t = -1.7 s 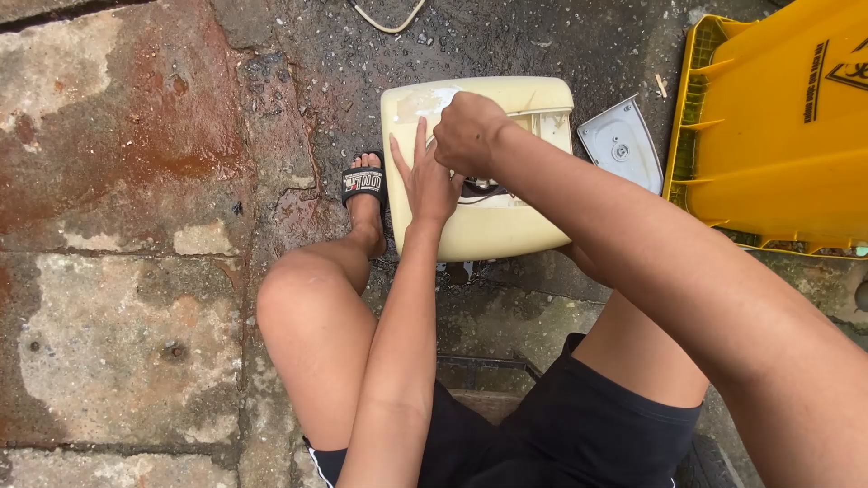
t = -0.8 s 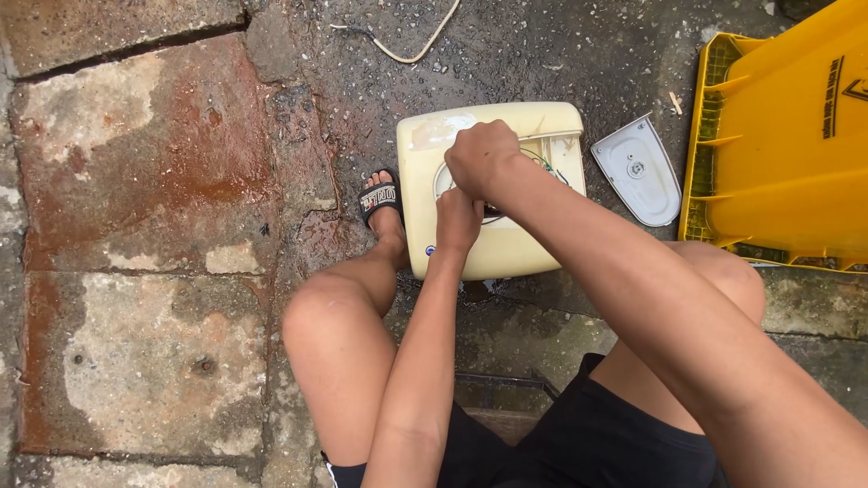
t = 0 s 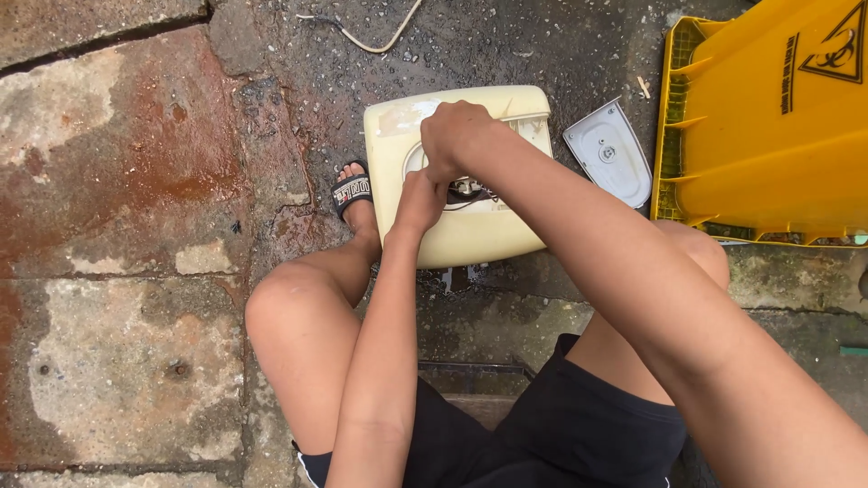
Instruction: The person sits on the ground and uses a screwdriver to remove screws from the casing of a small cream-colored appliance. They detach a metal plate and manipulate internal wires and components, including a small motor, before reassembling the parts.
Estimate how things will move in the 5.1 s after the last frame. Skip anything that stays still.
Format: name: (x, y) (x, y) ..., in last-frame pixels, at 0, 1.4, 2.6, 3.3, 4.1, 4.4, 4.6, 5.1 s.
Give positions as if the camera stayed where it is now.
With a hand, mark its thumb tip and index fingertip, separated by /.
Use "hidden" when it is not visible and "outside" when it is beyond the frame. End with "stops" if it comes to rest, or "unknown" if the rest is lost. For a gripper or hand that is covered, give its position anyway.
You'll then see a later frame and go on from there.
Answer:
right hand: (437, 158)/(444, 154) (439, 167)/(441, 147) (406, 165)/(412, 168) (439, 143)/(449, 145) (434, 146)/(441, 149) (431, 148)/(440, 155) (430, 147)/(440, 153) (432, 163)/(440, 166)

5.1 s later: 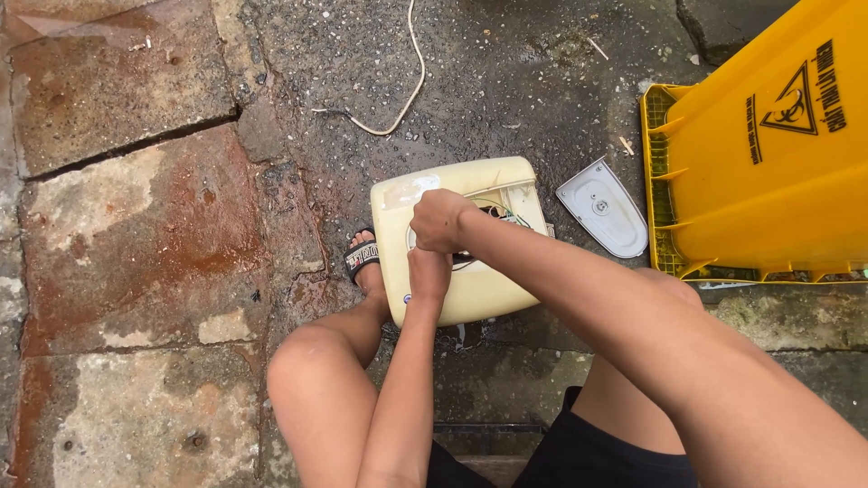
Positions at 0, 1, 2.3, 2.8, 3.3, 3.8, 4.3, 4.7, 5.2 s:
left hand: (439, 240)/(442, 255) (435, 239)/(437, 245) (453, 235)/(448, 234) (459, 233)/(446, 230) (443, 233)/(437, 236) (458, 230)/(444, 241) (446, 233)/(442, 238) (449, 234)/(451, 238) (448, 228)/(449, 229)
right hand: (434, 228)/(441, 230) (436, 220)/(441, 220) (438, 222)/(426, 204) (437, 217)/(445, 202) (435, 223)/(447, 205) (450, 213)/(451, 199) (439, 226)/(440, 202) (454, 216)/(442, 203) (508, 234)/(499, 201)

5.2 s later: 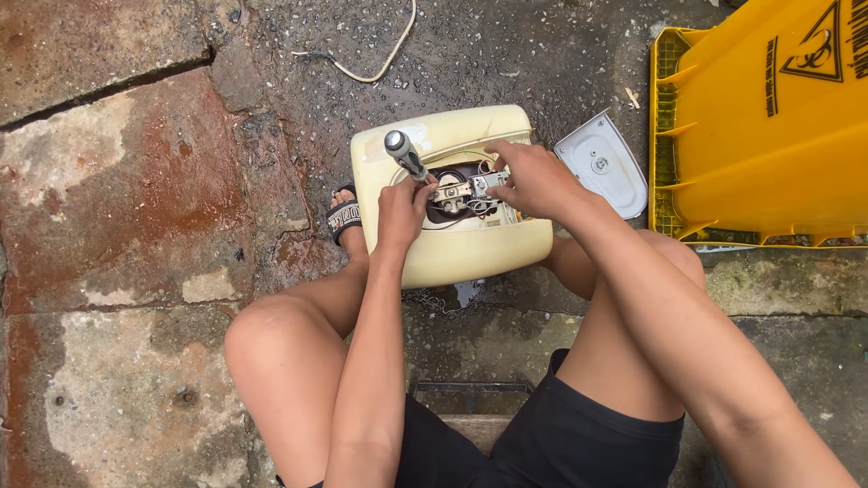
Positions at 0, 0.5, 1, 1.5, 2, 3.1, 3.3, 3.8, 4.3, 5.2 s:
grey and blue screwdriver: (410, 160) (354, 151) (325, 105) (340, 107) (346, 114) (305, 77) (327, 74) (356, 72) (359, 92) (483, 146)
small metal screw: hidden (439, 173) (455, 126) (465, 123) (468, 126) hidden hidden (597, 158) hidden hidden
left hand: (433, 183)/(434, 184) (417, 163)/(421, 160) (420, 117)/(424, 108) (437, 119)/(439, 107) (443, 123)/(447, 113) (390, 98)/(398, 94) (400, 101)/(402, 103) (420, 104)/(421, 104) (415, 123)/(426, 127) (476, 171)/(472, 181)
right hand: (495, 189)/(487, 152) (461, 194)/(453, 162) (446, 144)/(440, 119) (456, 136)/(449, 113) (464, 135)/(450, 115) (620, 205)/(617, 204) (614, 230)/(611, 225) (597, 163)/(599, 159) (638, 164)/(637, 151) (472, 148)/(474, 130)

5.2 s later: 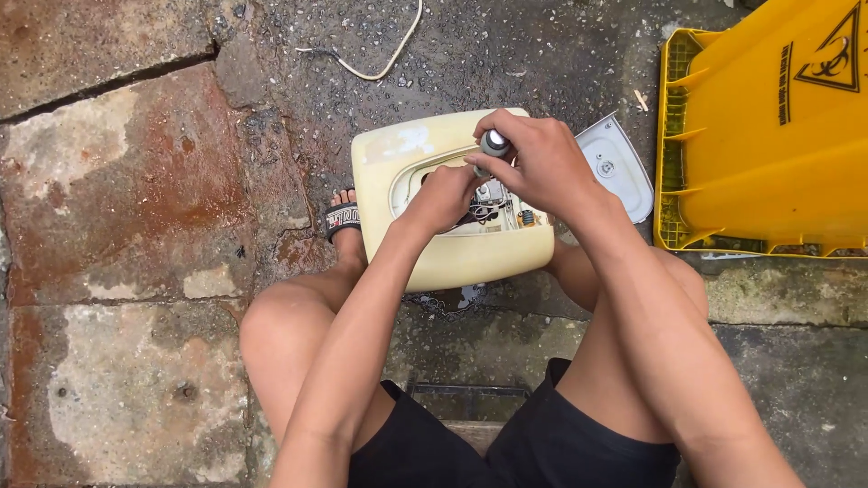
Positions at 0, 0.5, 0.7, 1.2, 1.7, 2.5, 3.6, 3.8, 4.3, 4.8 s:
grey and blue screwdriver: (490, 153) (520, 155) (526, 166) (530, 171) hidden hidden hidden hidden hidden hidden
left hand: (482, 177)/(478, 187) (511, 184)/(503, 194) (514, 192)/(508, 201) (515, 198)/(505, 208) (513, 198)/(517, 183) (528, 204)/(528, 188) (524, 202)/(516, 189) (529, 198)/(522, 179) (525, 198)/(521, 184) (510, 198)/(509, 191)
right hand: (478, 156)/(480, 139) (518, 158)/(521, 137) (523, 169)/(528, 149) (525, 179)/(537, 160) (510, 174)/(533, 177) (505, 195)/(533, 170) (517, 180)/(529, 169) (517, 178)/(522, 175) (531, 189)/(528, 178) (515, 192)/(523, 179)

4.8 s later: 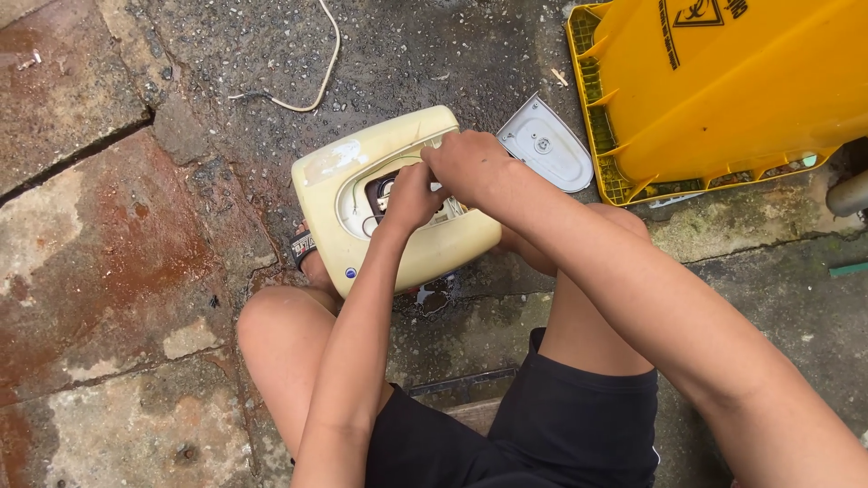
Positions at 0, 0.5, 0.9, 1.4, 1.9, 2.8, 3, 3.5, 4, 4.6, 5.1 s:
grey and blue screwdriver: hidden hidden hidden hidden hidden hidden hidden hidden (447, 153) (371, 145) (319, 113)
small metal screw: hidden hidden hidden hidden hidden hidden hidden hidden hidden (449, 198) (456, 178)
left hand: (446, 187)/(444, 181) (447, 185)/(446, 185) (454, 182)/(446, 178) (455, 183)/(448, 178) (459, 180)/(455, 167) (463, 180)/(455, 175) (462, 176)/(456, 169) (467, 179)/(460, 160) (460, 170)/(449, 166) (398, 155)/(394, 147) (351, 113)/(348, 109)
right hand: (445, 179)/(449, 166) (449, 169)/(458, 157) (436, 159)/(458, 151) (451, 173)/(459, 157) (454, 160)/(463, 151) (461, 156)/(465, 147) (460, 164)/(470, 137) (472, 177)/(455, 146) (469, 152)/(465, 114) (456, 204)/(456, 195) (460, 179)/(464, 179)

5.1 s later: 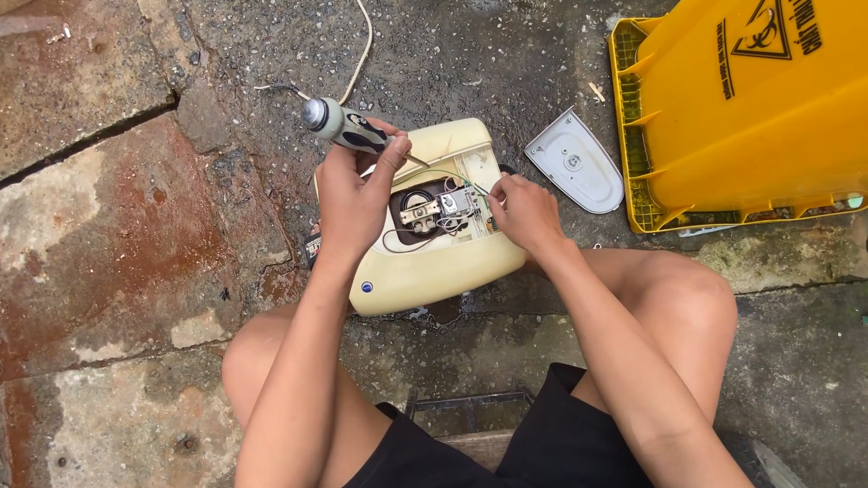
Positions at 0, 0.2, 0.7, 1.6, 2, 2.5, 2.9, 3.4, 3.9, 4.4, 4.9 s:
grey and blue screwdriver: (361, 136) (358, 130) (348, 145) (314, 153) (358, 200) (356, 206) (361, 204) (366, 203) stops
small metal screw: (488, 198) (550, 175) hidden hidden hidden hidden hidden hidden hidden hidden hidden
left hand: (395, 138)/(391, 132) (395, 136)/(389, 130) (383, 150)/(377, 140) (341, 170)/(315, 153) (354, 224)/(346, 209) (363, 225)/(349, 224) (370, 225)/(352, 218) stops
right hand: (492, 200)/(497, 200) (551, 190)/(548, 190) (583, 197)/(582, 199) (526, 142)/(522, 125) (487, 192)/(480, 171) (424, 232)/(420, 228) (418, 230)/(424, 232) (418, 231)/(425, 236) (417, 232)/(423, 234) (434, 237)/(429, 217) (432, 226)/(434, 226)

